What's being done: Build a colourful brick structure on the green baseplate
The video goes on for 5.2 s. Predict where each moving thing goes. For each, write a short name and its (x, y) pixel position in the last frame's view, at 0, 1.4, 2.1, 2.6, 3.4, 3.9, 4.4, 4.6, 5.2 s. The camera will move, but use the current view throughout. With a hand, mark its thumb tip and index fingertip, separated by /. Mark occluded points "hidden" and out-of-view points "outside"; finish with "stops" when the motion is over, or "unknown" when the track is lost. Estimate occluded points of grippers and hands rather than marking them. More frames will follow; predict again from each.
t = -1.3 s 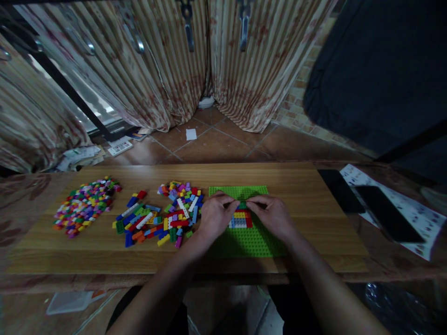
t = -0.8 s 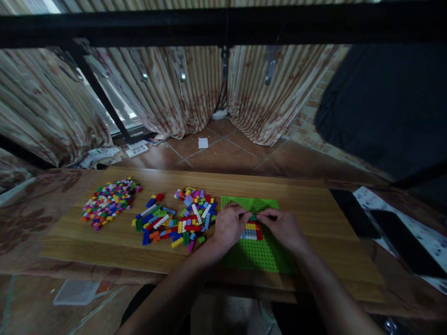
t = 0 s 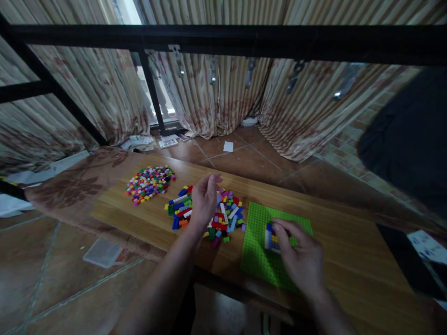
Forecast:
long red brick: hidden hidden hidden (259, 226) (282, 234) (274, 231) (277, 232) stops
left hand: (216, 176)/(222, 177) (216, 224)/(221, 224) (219, 207)/(221, 209) (257, 231)/(260, 234) (260, 222)/(263, 225) (264, 226)/(267, 228) (264, 226)/(267, 229) (263, 223)/(266, 228) (267, 222)/(268, 228)
right hand: (277, 227)/(271, 223) (232, 231)/(228, 222) (229, 233)/(223, 219) (264, 231)/(258, 227) (291, 239)/(281, 237) (284, 235)/(275, 234) (296, 234)/(290, 231) (311, 231)/(303, 228) (289, 229)/(291, 223)

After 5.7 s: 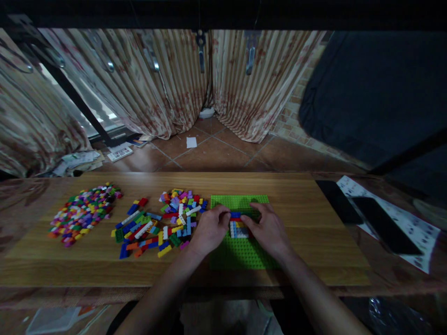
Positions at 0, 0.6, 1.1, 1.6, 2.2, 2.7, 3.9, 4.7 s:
left hand: (229, 215)/(234, 216) (231, 216)/(233, 217) (230, 212)/(232, 219) (191, 192)/(196, 201) (114, 191)/(125, 191) (82, 198)/(95, 196) (97, 196)/(107, 194) (73, 199)/(84, 197)
right hand: (244, 214)/(249, 205) (242, 214)/(246, 208) (255, 201)/(253, 206) (228, 220)/(226, 216) (179, 259)/(177, 248) (160, 266)/(156, 263) (179, 220)/(181, 215) (159, 233)/(155, 227)

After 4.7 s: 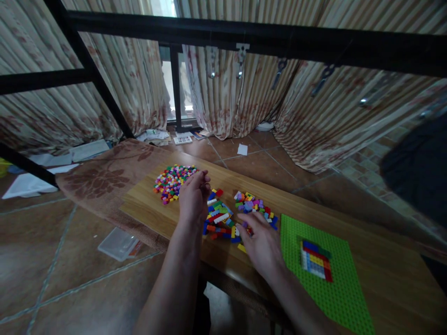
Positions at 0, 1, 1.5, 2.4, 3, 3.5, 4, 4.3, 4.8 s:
long white brick: hidden (287, 240) (336, 254) (322, 255) stops
left hand: (206, 172)/(206, 172) (287, 222)/(283, 230) (304, 234)/(304, 241) (310, 249)/(309, 249) (307, 247)/(308, 248) (304, 247)/(305, 247) (312, 241)/(304, 249) (310, 245)/(302, 246) (314, 247)/(304, 247)
right hand: (241, 226)/(236, 218) (289, 246)/(281, 239) (347, 260)/(337, 257) (330, 258)/(324, 254) (329, 254)/(325, 250) (326, 253)/(326, 252) (347, 253)/(340, 253) (325, 249)/(325, 252) (321, 253)/(325, 257)

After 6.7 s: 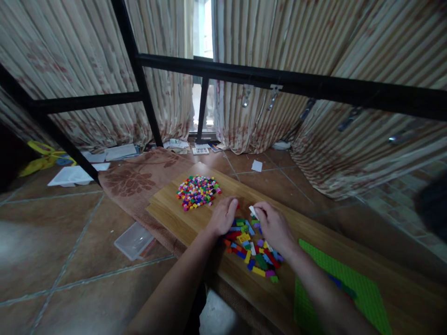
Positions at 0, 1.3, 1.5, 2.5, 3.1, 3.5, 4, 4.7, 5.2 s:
long white brick: (254, 213) (357, 292) (350, 294) (338, 280) (269, 226) (268, 231) stops
narrow red brick: hidden hidden hidden hidden (274, 257) (272, 256) (284, 249) (270, 250) (270, 250)
left hand: (236, 201)/(240, 199) (335, 274)/(337, 276) (333, 275)/(335, 277) (335, 272)/(336, 279) (265, 221)/(265, 227) (265, 223)/(266, 230) (264, 222)/(264, 229) (260, 220)/(258, 225) (265, 217)/(265, 221)
right hand: (256, 209)/(253, 212) (375, 305)/(361, 298) (370, 306)/(359, 304) (345, 288)/(340, 283) (289, 275)/(282, 268) (280, 265)/(275, 261) (287, 259)/(285, 258) (280, 265)/(272, 260) (290, 269)/(281, 265)

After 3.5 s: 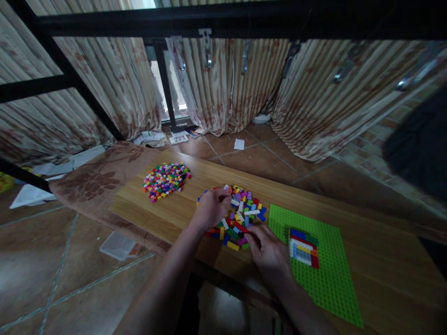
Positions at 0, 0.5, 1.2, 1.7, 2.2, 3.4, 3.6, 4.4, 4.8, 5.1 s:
narrow red brick: (240, 227) (250, 218) (236, 222) (236, 222) hidden hidden hidden hidden hidden hidden
light blue brick: hidden (246, 226) (247, 223) (247, 228) (272, 234) (300, 242) (296, 240) (276, 235) (296, 242) (298, 241)
left hand: (230, 198)/(232, 204) (229, 197)/(231, 204) (226, 196)/(226, 201) (229, 192)/(231, 196) (274, 221)/(275, 221) (297, 241)/(298, 246) (291, 238)/(293, 243) (274, 232)/(275, 236) (292, 241)/(294, 245) (293, 243)/(294, 245)
right hand: (248, 233)/(245, 232) (253, 227)/(253, 226) (248, 234)/(242, 231) (256, 235)/(249, 234) (283, 242)/(272, 237) (305, 246)/(298, 244) (304, 244)/(298, 241) (348, 234)/(341, 232) (348, 234)/(339, 234) (338, 235)/(328, 234)

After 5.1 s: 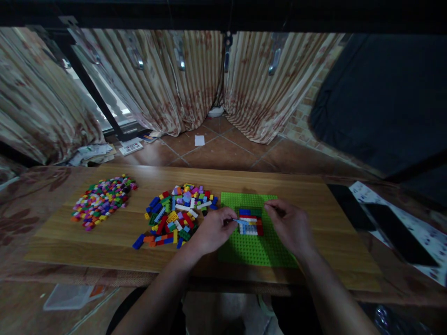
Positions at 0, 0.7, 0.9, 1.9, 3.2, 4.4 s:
light blue brick: (241, 221) (250, 222) stops
left hand: (238, 224)/(240, 226) (243, 225)/(245, 227) (243, 226)/(245, 228) (239, 218)/(242, 220) (233, 213)/(238, 220) (199, 210)/(203, 210)
right hand: (268, 206)/(264, 207) (266, 208)/(261, 209) (266, 208)/(261, 209) (255, 220)/(258, 221) (262, 210)/(266, 216) (231, 216)/(233, 222)

